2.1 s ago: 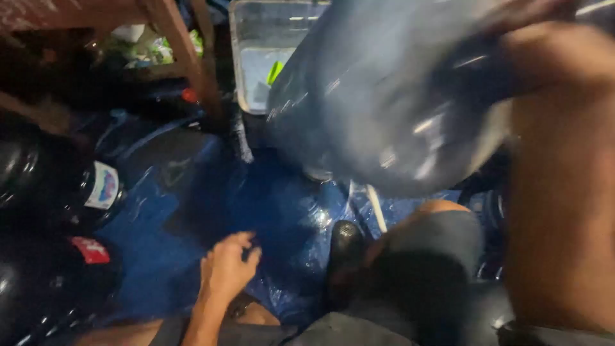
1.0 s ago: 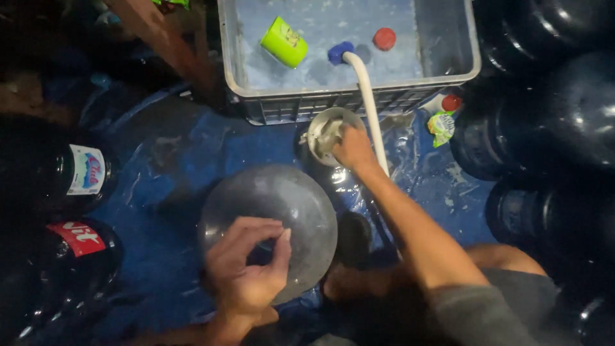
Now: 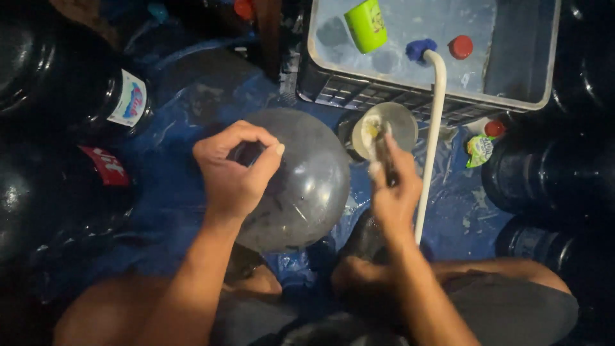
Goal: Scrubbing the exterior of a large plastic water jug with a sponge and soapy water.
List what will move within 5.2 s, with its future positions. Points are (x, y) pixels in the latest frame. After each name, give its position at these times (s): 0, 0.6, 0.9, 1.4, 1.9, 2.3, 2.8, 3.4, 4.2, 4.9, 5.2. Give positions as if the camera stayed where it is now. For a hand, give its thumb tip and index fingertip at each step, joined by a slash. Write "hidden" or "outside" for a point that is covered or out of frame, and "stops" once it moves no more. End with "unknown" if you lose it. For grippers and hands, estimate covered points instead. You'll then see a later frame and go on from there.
large translucent plastic water jug: (283, 179) (289, 183) (292, 184) (291, 180) (293, 182) (290, 181) (288, 190) (288, 202) (292, 201) (293, 195) (301, 187)
small brownish scrubbing sponge: (385, 159) (295, 225) (315, 199) (298, 231) (347, 212) (348, 193) (326, 217) (351, 191) (315, 222) (340, 213) (318, 220)
left hand: (281, 146)/(277, 149) (267, 138)/(266, 139) (273, 141)/(270, 143) (265, 137)/(263, 133) (262, 141)/(255, 134) (259, 139)/(253, 132) (243, 160)/(235, 145) (258, 166)/(253, 155) (263, 166)/(257, 156) (260, 158)/(257, 148) (251, 140)/(256, 129)
right hand: (371, 163)/(386, 134) (303, 262)/(290, 226) (322, 240)/(303, 201) (311, 266)/(293, 232) (338, 242)/(339, 209) (348, 212)/(352, 189) (333, 262)/(322, 215) (363, 226)/(350, 185) (332, 250)/(304, 220) (340, 260)/(325, 222) (304, 251)/(314, 219)

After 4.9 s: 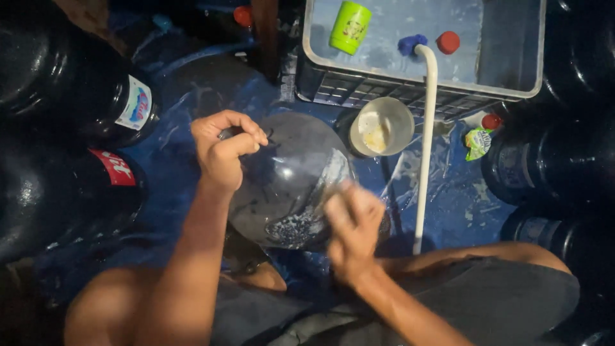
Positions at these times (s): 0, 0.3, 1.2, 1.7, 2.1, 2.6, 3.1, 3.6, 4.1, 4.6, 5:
large translucent plastic water jug: (291, 181) (299, 173) (302, 174) (302, 174) (299, 170) (293, 179) (289, 189) (286, 192) (292, 194) (291, 193) (295, 183)
small brownish scrubbing sponge: (336, 195) (315, 201) (297, 232) (344, 192) (335, 194) (297, 234) (334, 193) (314, 196) (318, 200) (333, 180) (327, 189)
left hand: (259, 146)/(255, 136) (250, 129)/(254, 119) (235, 133)/(237, 125) (248, 134)/(240, 132) (231, 130)/(224, 126) (230, 141)/(224, 135) (235, 157)/(229, 145) (243, 135)/(229, 118) (257, 136)/(246, 124) (256, 139)/(244, 126) (251, 132)/(239, 121)
right hand: (338, 240)/(323, 205) (304, 232)/(311, 201) (303, 244)/(291, 234) (341, 222)/(337, 187) (328, 221)/(328, 194) (309, 252)/(289, 237) (344, 228)/(328, 196) (330, 230)/(303, 198) (341, 228)/(311, 199) (346, 206)/(329, 180) (338, 230)/(316, 190)

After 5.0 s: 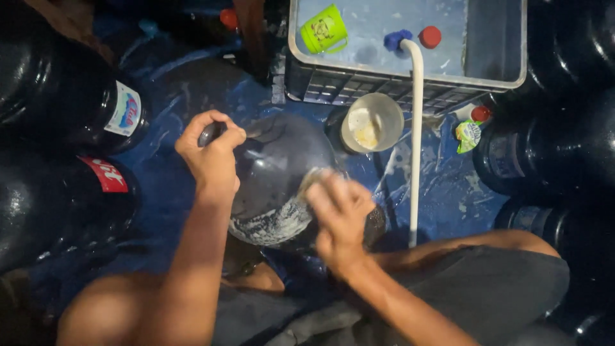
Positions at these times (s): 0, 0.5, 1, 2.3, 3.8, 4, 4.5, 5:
large translucent plastic water jug: (285, 182) (291, 180) (283, 184) (290, 194) (284, 189) (288, 185) stops
small brownish scrubbing sponge: (315, 185) (292, 232) (330, 205) (291, 226) (340, 189) (298, 231) (338, 192) (278, 220)
left hand: (240, 133)/(227, 122) (230, 131)/(218, 115) (239, 132)/(224, 122) (257, 153)/(252, 137) (246, 142)/(230, 129) (234, 139)/(225, 120) (246, 140)/(237, 126) (250, 141)/(242, 128)
right hand: (327, 225)/(305, 187) (298, 238)/(289, 237) (336, 245)/(320, 203) (308, 265)/(287, 226) (340, 221)/(337, 190) (307, 249)/(295, 232) (336, 225)/(335, 191) (298, 251)/(267, 220)

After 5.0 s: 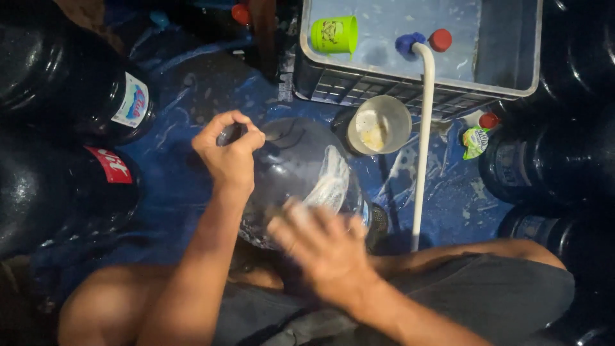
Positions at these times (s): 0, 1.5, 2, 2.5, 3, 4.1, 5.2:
small brownish scrubbing sponge: (283, 219) (313, 234) (349, 166) (294, 227) (350, 194) (349, 178) (320, 177)
left hand: (257, 138)/(249, 125) (264, 169)/(260, 153) (281, 144)/(280, 134) (267, 141)/(266, 133) (263, 141)/(253, 132) (252, 139)/(250, 127) (264, 152)/(262, 145)
right hand: (302, 251)/(272, 219) (324, 259)/(306, 233) (361, 207)/(348, 163) (308, 266)/(288, 227) (346, 224)/(344, 195) (347, 211)/(352, 177) (341, 202)/(311, 171)

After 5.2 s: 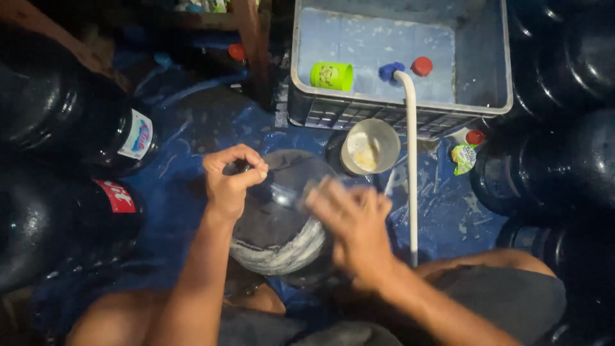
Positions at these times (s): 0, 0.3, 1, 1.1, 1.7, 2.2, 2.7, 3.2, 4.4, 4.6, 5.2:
large translucent plastic water jug: (288, 214) (287, 218) (287, 210) (287, 207) (284, 205) (287, 202) (287, 205) (297, 205) (294, 200) stops
small brownish scrubbing sponge: (313, 196) (324, 179) (330, 177) (315, 213) (331, 183) (300, 232) (332, 190) (292, 229) (306, 210) (317, 208) (339, 193)
left hand: (261, 176)/(259, 169) (261, 174)/(260, 169) (262, 168)/(251, 160) (256, 167)/(243, 160) (249, 163)/(233, 157) (246, 155)/(235, 148) (254, 160)/(249, 150) (264, 150)/(255, 138) (261, 159)/(259, 153) (257, 157)/(253, 150) (243, 158)/(237, 150)
right hand: (334, 219)/(305, 191) (346, 208)/(322, 175) (345, 203)/(330, 171) (332, 245)/(306, 215) (342, 208)/(330, 180) (316, 261)/(298, 238) (341, 217)/(332, 187) (320, 263)/(284, 232) (319, 249)/(298, 216) (324, 251)/(304, 215) (337, 226)/(337, 191)

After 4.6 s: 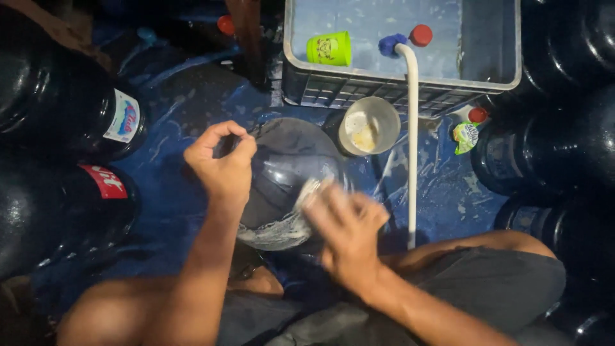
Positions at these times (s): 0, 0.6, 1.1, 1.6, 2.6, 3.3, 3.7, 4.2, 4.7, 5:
large translucent plastic water jug: (290, 185) (286, 186) (293, 184) (289, 183) (290, 191) (287, 198) (285, 193) (286, 189) (280, 187) (277, 188)
small brownish scrubbing sponge: (313, 196) (337, 180) (292, 233) (333, 191) (308, 200) (310, 182) (334, 168) (309, 211) (330, 185) (325, 192)
left hand: (251, 143)/(246, 136) (236, 144)/(229, 136) (231, 139)/(223, 134) (237, 142)/(231, 136) (250, 153)/(248, 145) (262, 159)/(254, 156) (249, 150)/(241, 145) (238, 147)/(226, 139) (228, 145)/(218, 136) (227, 146)/(215, 137)
right hand: (321, 241)/(301, 204) (335, 214)/(335, 178) (309, 265)/(284, 237) (334, 241)/(323, 196) (322, 225)/(304, 206) (333, 209)/(298, 178) (341, 192)/(335, 164) (318, 237)/(301, 214) (333, 214)/(327, 184) (329, 233)/(318, 194)

